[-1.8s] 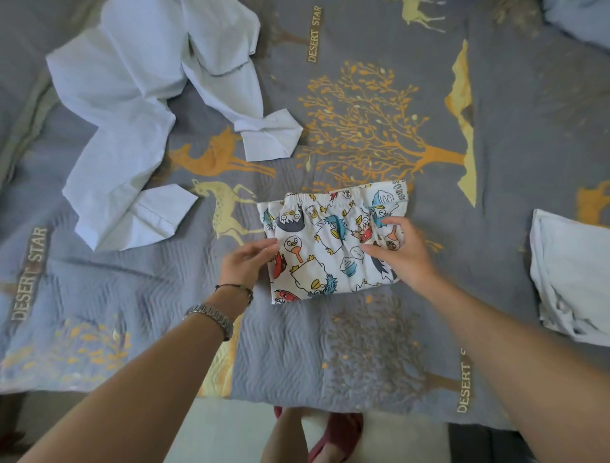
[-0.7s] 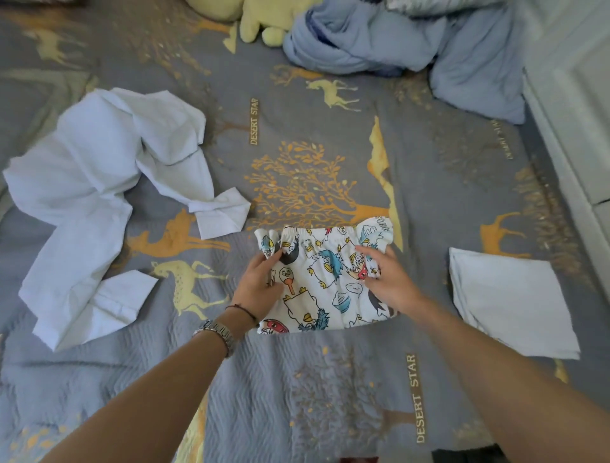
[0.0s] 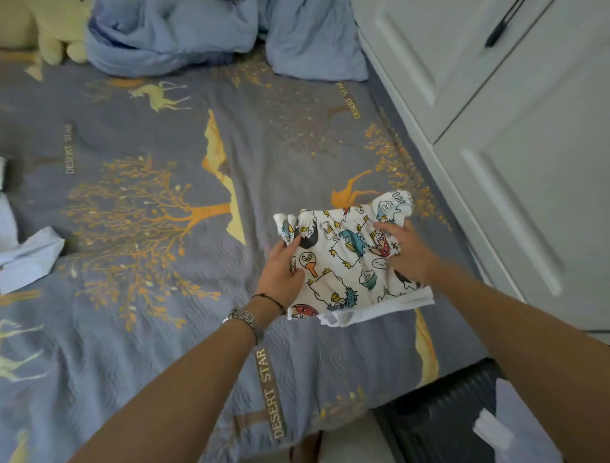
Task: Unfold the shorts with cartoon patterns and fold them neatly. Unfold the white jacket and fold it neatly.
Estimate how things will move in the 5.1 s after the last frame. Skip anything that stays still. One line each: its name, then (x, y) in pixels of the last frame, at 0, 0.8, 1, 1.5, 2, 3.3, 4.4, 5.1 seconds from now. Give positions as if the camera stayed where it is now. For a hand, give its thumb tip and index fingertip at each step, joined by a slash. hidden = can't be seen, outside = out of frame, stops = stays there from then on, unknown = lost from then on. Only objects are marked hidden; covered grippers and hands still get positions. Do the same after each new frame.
cartoon-patterned shorts: (345, 258) (357, 267) (359, 265) (358, 254) stops
white zip-up jacket: (21, 253) (21, 253) (21, 253) (21, 253) (21, 253) (21, 253) outside outside
left hand: (298, 267)/(297, 233) (322, 280)/(316, 254) (323, 282)/(315, 258) (205, 271)/(201, 260) outside outside outside outside
right hand: (392, 260)/(374, 224) (399, 271)/(387, 242) (399, 277)/(397, 241) (377, 225)/(376, 221) (61, 267)/(77, 262) outside outside (22, 280)/(31, 278)

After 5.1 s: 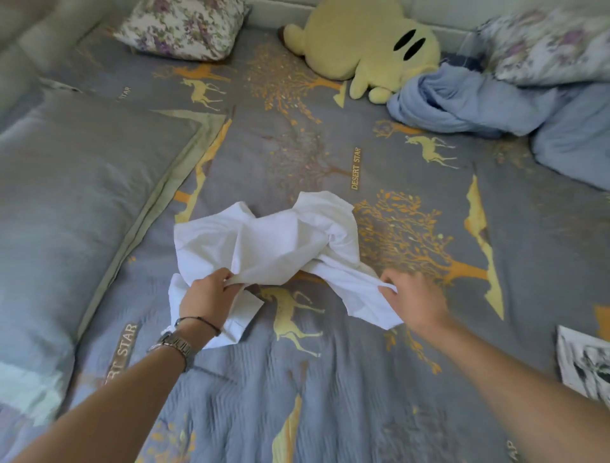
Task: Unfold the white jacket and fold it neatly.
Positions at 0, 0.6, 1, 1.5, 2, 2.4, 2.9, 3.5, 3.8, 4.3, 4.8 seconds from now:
white zip-up jacket: (276, 248) (360, 338) (344, 360) (342, 350) (339, 346) (333, 338) (318, 292) (313, 288) (316, 273) (321, 266) (326, 244)
left hand: (242, 276)/(232, 285) (239, 258)/(222, 271) (228, 301)/(223, 309) (306, 314)/(299, 297) (328, 355)/(331, 327) (317, 278)/(316, 276) (252, 197)/(251, 198) (261, 208)/(253, 211) (248, 191)/(243, 204) (239, 181)/(233, 188) (241, 165)/(238, 170)
right hand: (383, 283)/(385, 283) (590, 348)/(577, 339) (554, 361)/(546, 355) (417, 317)/(419, 308) (382, 307)/(380, 290) (386, 287)/(382, 272) (369, 234)/(370, 220) (365, 249)/(376, 248) (372, 222)/(394, 226) (395, 212)/(402, 206) (408, 171)/(414, 176)

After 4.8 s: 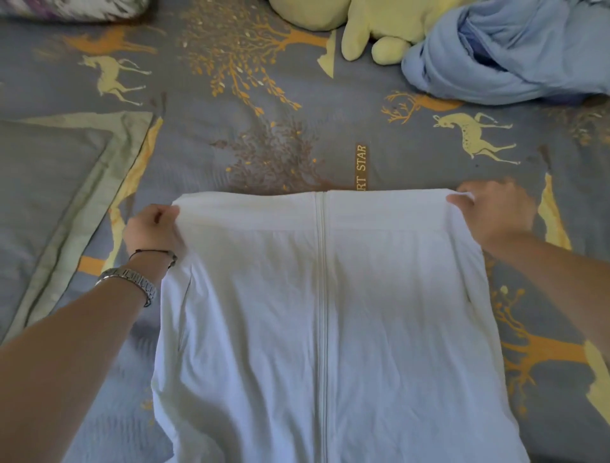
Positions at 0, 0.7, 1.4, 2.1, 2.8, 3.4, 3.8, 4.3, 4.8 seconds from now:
white zip-up jacket: (324, 344) (327, 413) (327, 413) (325, 395) (325, 349) (324, 360) (329, 430) (327, 443) (323, 441)
left hand: (173, 207)/(173, 212) (234, 269)/(238, 271) outside outside outside outside outside outside outside
right hand: (454, 191)/(462, 196) (457, 301)/(447, 292) outside outside outside/(361, 460) outside outside outside outside

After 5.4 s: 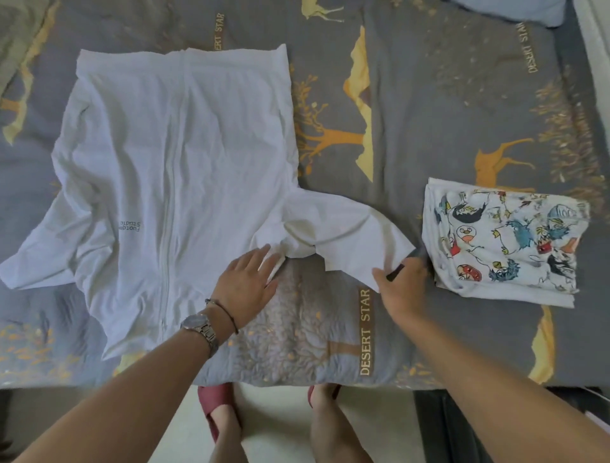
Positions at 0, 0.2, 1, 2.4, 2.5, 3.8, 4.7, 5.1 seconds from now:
white zip-up jacket: (176, 196) (176, 190) (181, 188) (175, 190) (173, 191) (206, 185) (249, 182) (233, 184)
left hand: (272, 283)/(273, 258) (291, 260)/(282, 225) (332, 248)/(317, 234) (252, 211)/(249, 221) (247, 213)/(244, 221) (375, 195)/(369, 202) (375, 272)/(373, 210) (384, 274)/(361, 218)
right hand: (376, 271)/(402, 264) (377, 258)/(396, 246) (406, 225)/(408, 201) (348, 226)/(355, 224) (337, 228)/(348, 225) (497, 224)/(499, 204) (586, 222)/(581, 202) (591, 128)/(600, 100)

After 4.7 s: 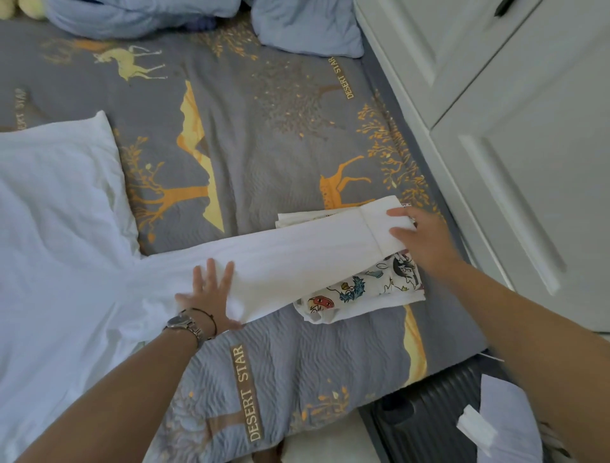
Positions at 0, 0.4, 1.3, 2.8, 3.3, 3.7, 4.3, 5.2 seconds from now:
white zip-up jacket: (71, 272) (27, 288) outside (7, 260) outside outside outside outside
left hand: (246, 323)/(230, 260) (248, 327)/(214, 274) (23, 278)/(29, 277) outside outside (36, 275)/(20, 273) (106, 364)/(101, 370) outside
right hand: (395, 230)/(387, 213) (338, 166)/(334, 143) (78, 237)/(68, 229) (86, 206)/(78, 193) (85, 198)/(82, 190) (114, 244)/(115, 230) (135, 257)/(146, 245) (69, 299)/(76, 290)

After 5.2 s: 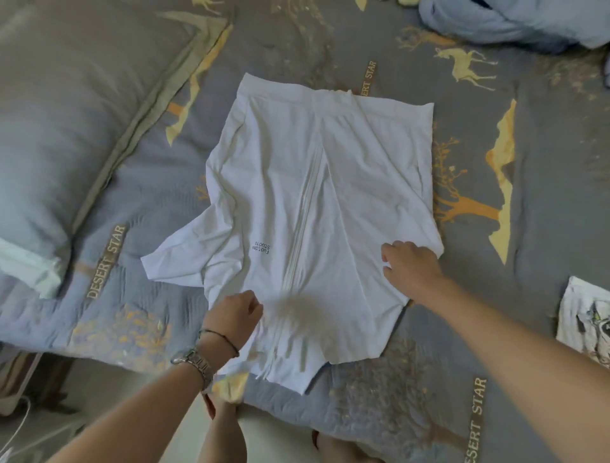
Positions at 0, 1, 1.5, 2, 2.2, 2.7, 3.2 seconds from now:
white zip-up jacket: (310, 229) (281, 216) (283, 208) (257, 211) (244, 211) (185, 198) (163, 194)
left hand: (258, 301)/(250, 311) (114, 249)/(116, 245) (53, 260)/(46, 275) (45, 248)/(31, 260) (55, 227)/(29, 241) (50, 227)/(25, 229) outside
right hand: (387, 259)/(386, 252) (219, 274)/(225, 261) (229, 277)/(232, 257) (206, 252)/(207, 224) (184, 244)/(191, 211) (50, 230)/(59, 205) (55, 223)/(68, 222)

